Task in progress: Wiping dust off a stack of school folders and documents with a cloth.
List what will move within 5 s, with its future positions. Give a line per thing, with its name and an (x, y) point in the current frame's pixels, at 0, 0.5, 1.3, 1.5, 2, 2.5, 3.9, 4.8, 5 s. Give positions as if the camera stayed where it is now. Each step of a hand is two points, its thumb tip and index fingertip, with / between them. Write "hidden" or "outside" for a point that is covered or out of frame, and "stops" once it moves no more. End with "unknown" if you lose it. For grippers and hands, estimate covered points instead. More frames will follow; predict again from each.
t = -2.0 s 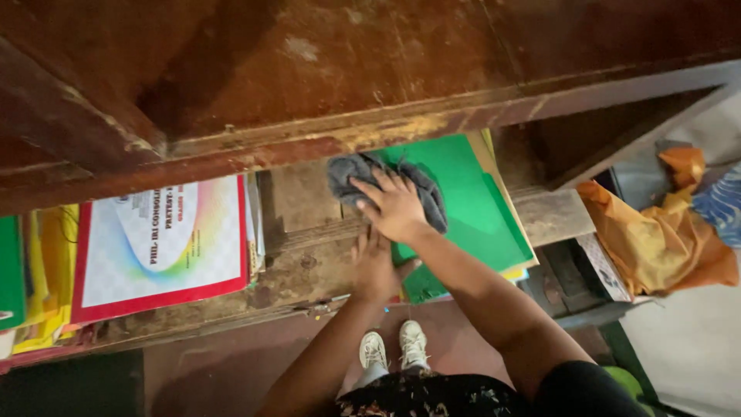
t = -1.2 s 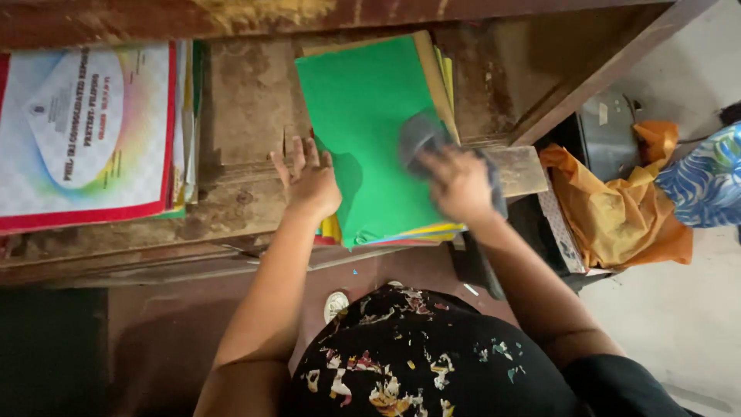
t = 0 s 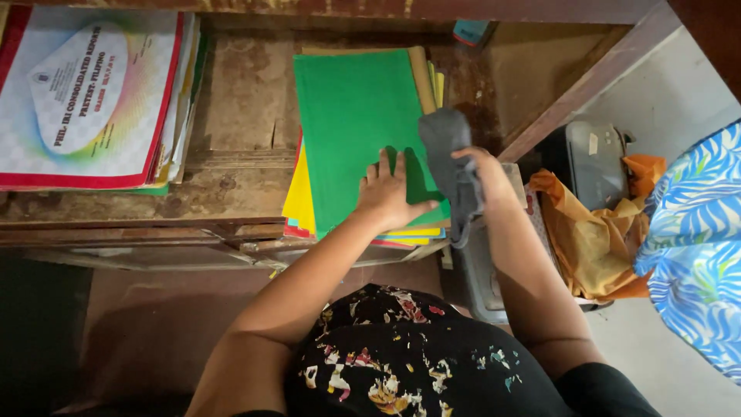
gray cloth: (453, 168) (458, 159) (394, 179) (436, 129) (384, 113) (387, 172) (428, 219) (404, 184) (448, 146)
green folder: (365, 137) (362, 130) (410, 132) (400, 138) (399, 138) (403, 142) (398, 121) (355, 116) (351, 123)
left hand: (439, 206)/(399, 154) (409, 171)/(405, 150) (361, 182)/(357, 167) (356, 187)/(352, 168) (355, 187)/(350, 170) (348, 177)/(353, 171) (310, 164)/(316, 118) (379, 215)/(376, 192) (376, 217)/(379, 188)
right hand: (452, 145)/(466, 143) (468, 151)/(449, 152) (372, 214)/(349, 184) (415, 139)/(404, 114) (352, 132)/(340, 108) (350, 198)/(342, 159) (450, 119)/(457, 104) (392, 189)/(375, 164) (424, 159)/(417, 139)

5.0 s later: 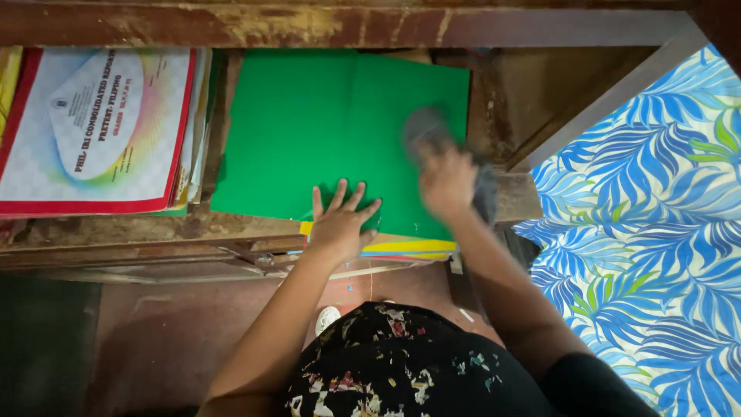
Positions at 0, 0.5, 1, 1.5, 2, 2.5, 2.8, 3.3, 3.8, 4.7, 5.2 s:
gray cloth: (449, 160) (427, 167) (467, 177) (473, 163) (450, 101) (383, 123) (414, 183) (501, 192) (545, 138) (358, 116) (366, 147)
green folder: (347, 141) (340, 140) (346, 144) (362, 159) (357, 158) (358, 152) (368, 152) (364, 161) (434, 156) (440, 157) (442, 160)
left hand: (375, 235)/(379, 205) (371, 236)/(376, 208) (375, 240)/(378, 214) (362, 218)/(372, 203) (357, 225)/(355, 195) (360, 205)/(356, 191) (348, 162)/(343, 168) (354, 230)/(351, 192) (389, 236)/(392, 203) (367, 237)/(378, 213) (371, 237)/(381, 215)
right hand: (425, 174)/(416, 153) (410, 179)/(389, 156) (442, 160)/(473, 140) (468, 172)/(480, 137) (417, 105)/(424, 88) (356, 149)/(346, 131) (384, 206)/(371, 189) (485, 189)/(494, 184) (534, 157)/(559, 127) (328, 138)/(321, 123) (342, 169)/(328, 152)

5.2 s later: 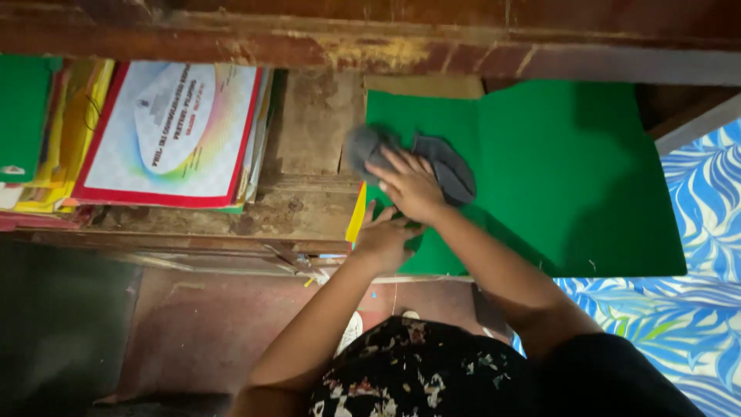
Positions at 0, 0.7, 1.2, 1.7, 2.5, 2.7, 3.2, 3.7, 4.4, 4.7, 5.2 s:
gray cloth: (413, 162) (415, 238) (460, 197) (518, 236) (518, 212) (520, 216) (513, 226) (435, 227) (349, 223) (328, 211) (223, 192)
green folder: (492, 183) (487, 189) (438, 166) (477, 151) (461, 177) (466, 178) (465, 180) (373, 180) (268, 173) (245, 162) (92, 149)
left hand: (412, 253)/(422, 232) (351, 204)/(355, 203) (338, 151)/(338, 149) (443, 212)/(444, 190) (424, 221)/(394, 201) (415, 220)/(401, 197) (396, 211)/(392, 180) (316, 233)/(311, 194) (244, 230)/(238, 200) (239, 210)/(219, 184) (95, 193)/(103, 156)
right hand: (387, 182)/(375, 164) (390, 270)/(376, 245) (453, 213)/(471, 175) (541, 208)/(539, 193) (510, 211)/(528, 200) (511, 211)/(530, 198) (499, 219)/(521, 202) (422, 223)/(451, 194) (334, 225)/(362, 181) (314, 215)/(337, 164) (213, 198)/(235, 145)

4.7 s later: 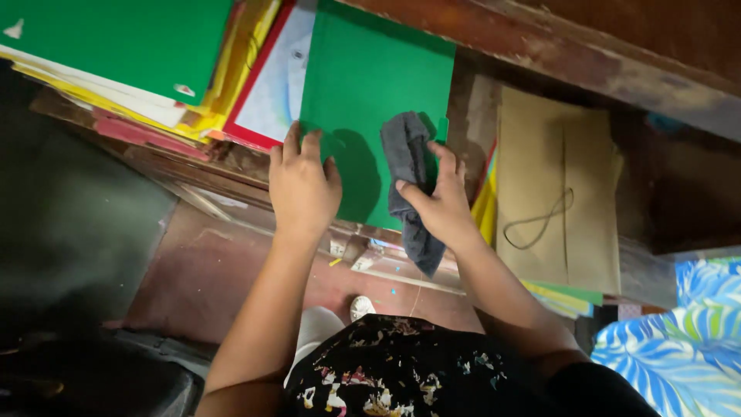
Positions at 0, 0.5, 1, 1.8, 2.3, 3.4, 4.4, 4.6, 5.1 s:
gray cloth: (411, 185) (320, 143) (226, 64) (189, 79) (180, 80) (313, 155) (541, 215) (544, 228) (542, 150)
green folder: (373, 114) (243, 66) outside outside outside outside hidden hidden hidden
brown envelope with string: (556, 189) (556, 189) (556, 189) (556, 189) (556, 189) (556, 189) (556, 189) (525, 165) (493, 176)
left hand: (326, 165)/(316, 135) (201, 117)/(219, 82) (61, 11)/outside (98, 30)/outside (87, 28)/outside (257, 128)/(239, 68) (463, 220)/(451, 181) (454, 208)/(452, 178) (440, 236)/(449, 231)
right hand: (398, 186)/(430, 141) (311, 147)/(342, 100) (214, 59)/(248, 20) (191, 137)/(173, 56) (188, 137)/(161, 65) (332, 176)/(290, 157) (530, 235)/(548, 207) (534, 250)/(550, 218) (525, 163)/(537, 141)

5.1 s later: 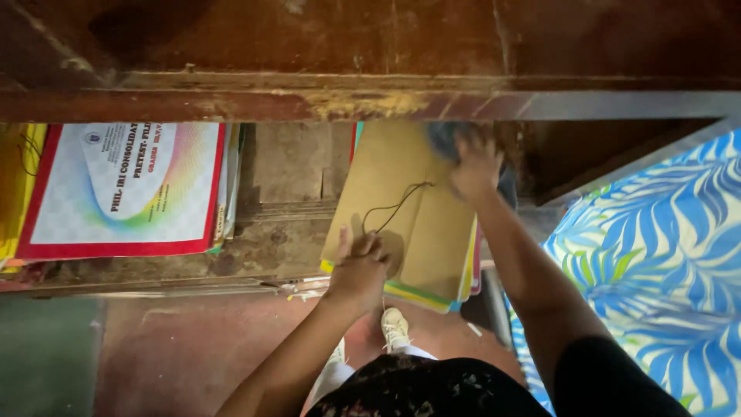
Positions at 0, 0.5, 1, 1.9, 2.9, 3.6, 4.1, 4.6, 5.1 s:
gray cloth: (465, 151) (371, 190) (405, 237) (473, 225) (503, 179) (398, 235) (474, 174) (453, 150) (369, 197)
brown envelope with string: (405, 208) (405, 204) (397, 197) (390, 212) (450, 221) (422, 229) (407, 229) (392, 223) (402, 222)
left hand: (381, 271)/(390, 261) (377, 260)/(376, 250) (365, 270)/(367, 270) (450, 270)/(437, 240) (454, 268)/(471, 227) (352, 234)/(350, 214) (342, 247)/(343, 227) (337, 240)/(334, 226) (337, 238)/(334, 226)
right hand: (453, 168)/(459, 142) (355, 208)/(346, 193) (398, 257)/(392, 225) (474, 216)/(478, 209) (479, 205)/(503, 178) (382, 254)/(384, 217) (440, 182)/(442, 159) (423, 156)/(426, 134) (354, 209)/(337, 191)

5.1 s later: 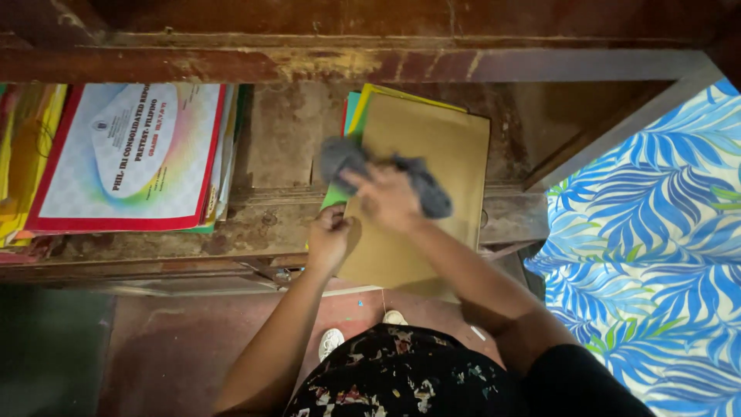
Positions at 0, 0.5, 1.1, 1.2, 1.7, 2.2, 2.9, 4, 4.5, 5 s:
gray cloth: (382, 176) (415, 168) (415, 200) (399, 212) (425, 168) (483, 242) (427, 215) (523, 190) (470, 193) (461, 216)
brown envelope with string: (417, 195) (411, 168) (410, 162) (406, 159) (406, 146) (421, 155) (408, 162) (413, 167) (407, 169) (408, 173)
left hand: (351, 218)/(348, 207) (368, 206)/(363, 195) (362, 207)/(355, 190) (358, 208)/(354, 192) (373, 169)/(379, 150) (402, 188)/(391, 161) (381, 220)/(374, 198) (371, 226)/(378, 197) (365, 223)/(353, 198) (366, 215)/(359, 189)
right hand: (368, 188)/(352, 170) (406, 188)/(401, 174) (400, 212)/(400, 191) (377, 229)/(364, 201) (429, 160)/(433, 137) (494, 184)/(497, 152) (399, 236)/(395, 204) (502, 198)/(519, 174) (456, 198)/(474, 169) (449, 219)/(471, 211)

